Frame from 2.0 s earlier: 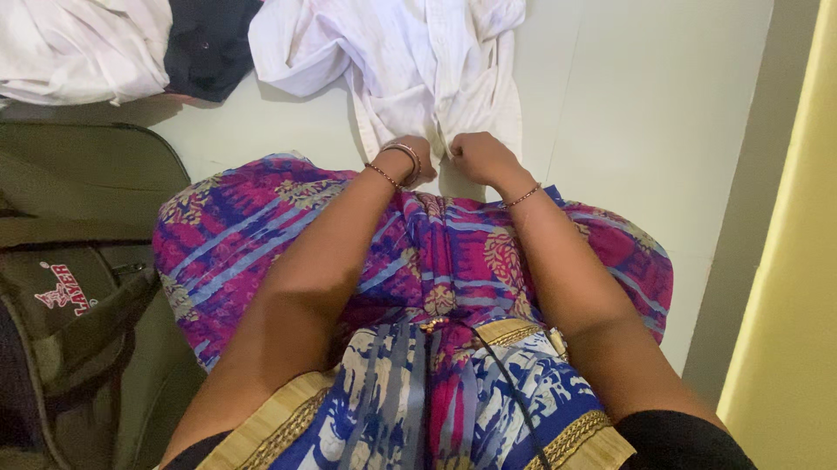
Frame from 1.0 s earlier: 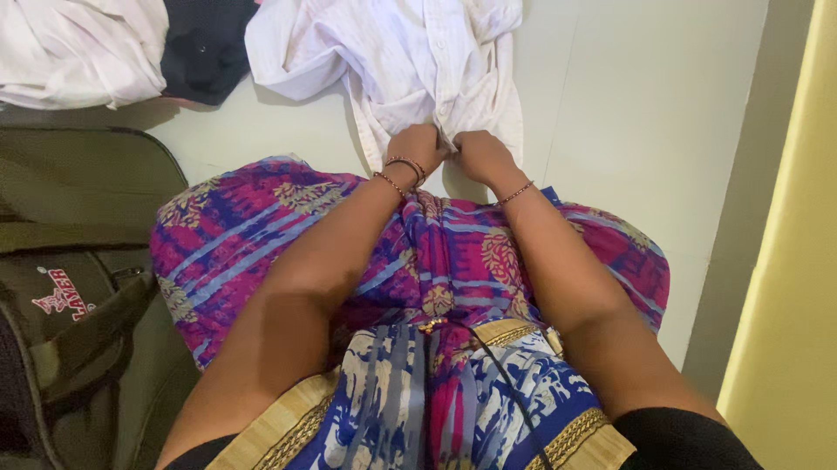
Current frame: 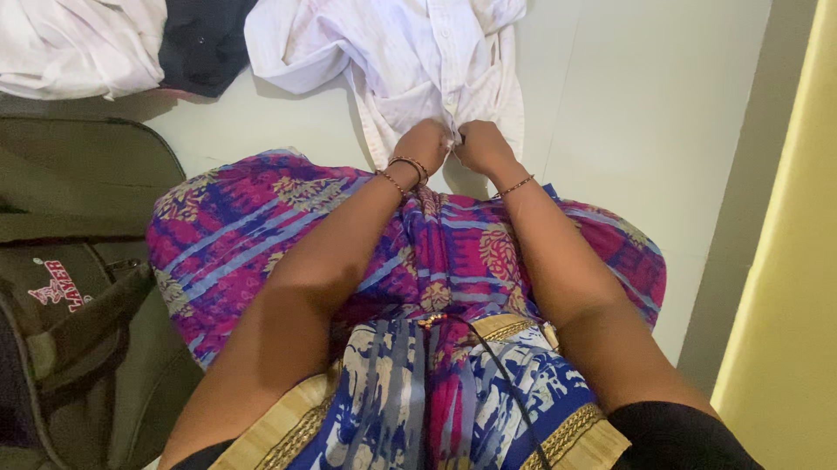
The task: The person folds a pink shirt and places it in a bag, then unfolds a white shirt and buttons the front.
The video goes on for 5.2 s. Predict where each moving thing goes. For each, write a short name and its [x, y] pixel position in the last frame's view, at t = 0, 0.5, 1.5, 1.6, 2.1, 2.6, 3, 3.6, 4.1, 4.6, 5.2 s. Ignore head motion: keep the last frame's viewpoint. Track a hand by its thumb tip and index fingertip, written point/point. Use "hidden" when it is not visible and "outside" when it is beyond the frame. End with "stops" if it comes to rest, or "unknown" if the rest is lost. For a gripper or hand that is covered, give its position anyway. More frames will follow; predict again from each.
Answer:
left hand: [446, 145]/[447, 138] [423, 148]/[415, 142] [445, 114]/[438, 113] [447, 116]/[438, 115] [441, 115]/[439, 113] [446, 114]/[440, 115] [436, 108]/[422, 126] [435, 109]/[435, 124] [435, 112]/[430, 128] [435, 108]/[425, 121] [438, 108]/[431, 116]
right hand: [457, 147]/[464, 143] [458, 131]/[465, 129] [450, 116]/[462, 118] [450, 117]/[460, 117] [451, 120]/[452, 123] [445, 118]/[460, 120] [442, 119]/[452, 122] [437, 116]/[451, 120] [441, 122]/[448, 121] [440, 118]/[443, 128] [452, 107]/[447, 123]

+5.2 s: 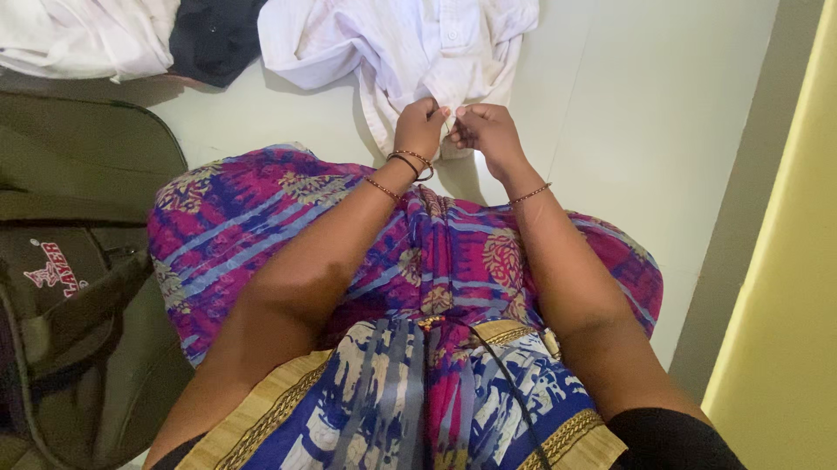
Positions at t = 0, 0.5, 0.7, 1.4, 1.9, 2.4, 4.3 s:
white button-up shirt: [421, 47] [420, 71] [413, 82] [427, 123] [413, 111] [418, 92] outside
left hand: [447, 109]/[439, 117] [470, 198]/[465, 192] [459, 152]/[446, 148] [408, 106]/[404, 106] [327, 38]/[312, 17] outside outside
right hand: [461, 109]/[455, 125] [481, 116]/[498, 97] [484, 162]/[481, 161] [513, 85]/[529, 76] [510, 92]/[516, 89] [534, 63]/[545, 69] unknown

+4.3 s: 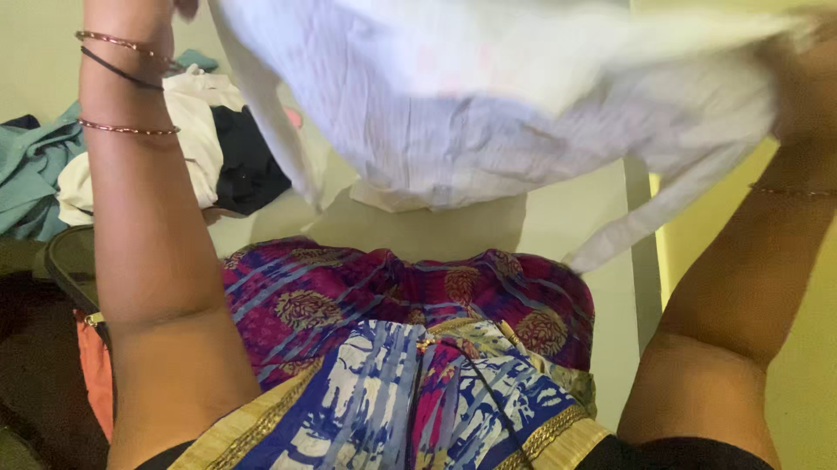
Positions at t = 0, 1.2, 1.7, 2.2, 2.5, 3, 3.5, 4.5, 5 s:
white button-up shirt: [490, 98] [685, 138] [521, 99] [481, 137] [452, 149] [454, 157] [437, 163] [445, 164] [450, 159]
left hand: [233, 1]/[219, 1] [387, 28]/[373, 25] [404, 42]/[386, 28] outside/[334, 2] [348, 142]/[343, 133] [368, 257]/[369, 251] [349, 236]/[352, 227] [393, 287]/[397, 216] [393, 291]/[397, 217]

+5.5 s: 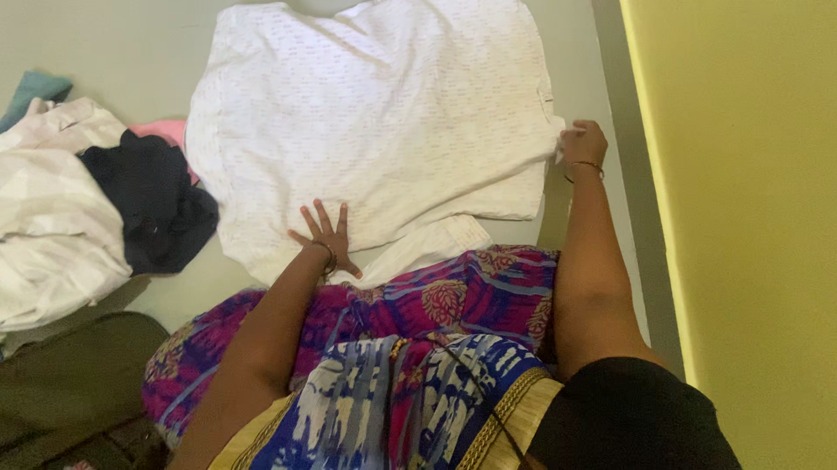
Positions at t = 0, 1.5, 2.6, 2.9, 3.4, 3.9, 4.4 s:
white button-up shirt: [379, 133] [367, 128] [350, 131] [352, 136] [367, 142] [350, 151] [365, 147]
left hand: [361, 279]/[344, 204] [249, 217]/[240, 203] [327, 198]/[296, 127] [309, 180]/[293, 149] [329, 47]/[322, 30] outside [233, 61]/[213, 67]
right hand: [564, 135]/[575, 126] [480, 181]/[481, 173] outside [527, 58]/[525, 60] [487, 114]/[498, 117] [491, 116]/[496, 117] [565, 35]/[565, 24]

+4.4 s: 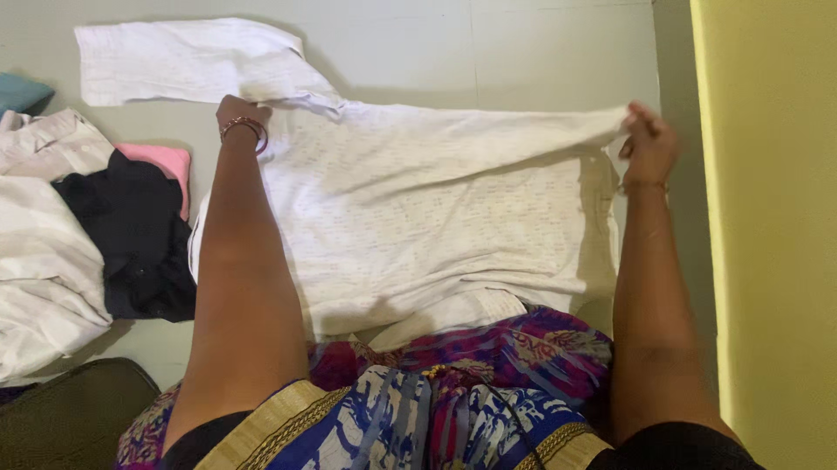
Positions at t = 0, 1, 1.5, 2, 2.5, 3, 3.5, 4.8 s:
white button-up shirt: [405, 209] [415, 198] [413, 185] [413, 185] [426, 191] [426, 190] [429, 185] [440, 228]
left hand: [268, 108]/[244, 111] [327, 138]/[305, 113] [353, 197]/[339, 157] [334, 196]/[314, 161] [343, 157]/[326, 129] [339, 147]/[324, 116] [329, 338]/[322, 308] [358, 371]/[353, 363]
right hand: [631, 120]/[631, 109] [524, 151]/[543, 120] [606, 97]/[615, 90] [600, 85]/[614, 87] [606, 81]/[640, 63] [542, 208]/[567, 172] [584, 223]/[602, 216] [592, 306]/[604, 303]

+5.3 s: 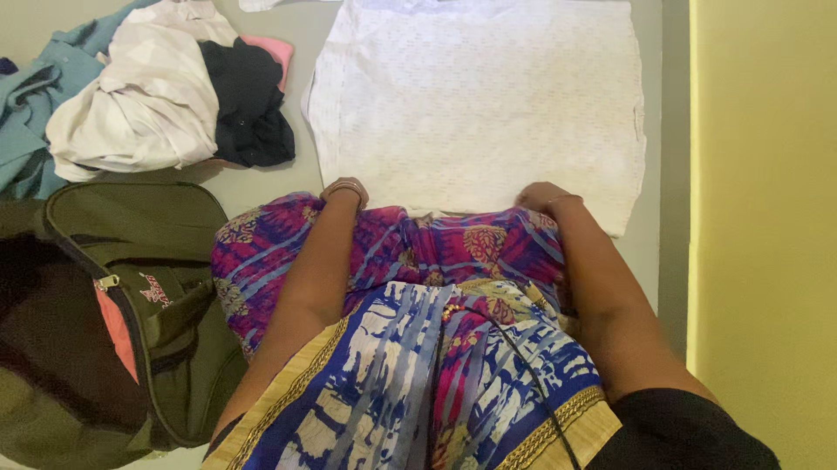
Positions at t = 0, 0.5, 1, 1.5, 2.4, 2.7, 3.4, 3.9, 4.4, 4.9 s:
white button-up shirt: [477, 104] [469, 101] [462, 89] [460, 80] [461, 68] [466, 65] [462, 62] [463, 67] [476, 68] [480, 63]
left hand: [358, 201]/[355, 199] [337, 164]/[326, 161] [401, 144]/[397, 112] [384, 118]/[379, 87] [433, 111]/[433, 82] [433, 112]/[432, 85] [424, 111]/[424, 88] [424, 108]/[425, 80] [412, 98]/[407, 71] [413, 94]/[409, 66]
right hand: [516, 212]/[518, 210] [522, 199]/[534, 199] [499, 142]/[511, 109] [487, 119]/[504, 91] [579, 115]/[609, 103] [602, 103]/[627, 94] [630, 96]/[633, 104] [623, 96]/[633, 87] [646, 104]/[654, 89] [449, 105]/[464, 71]

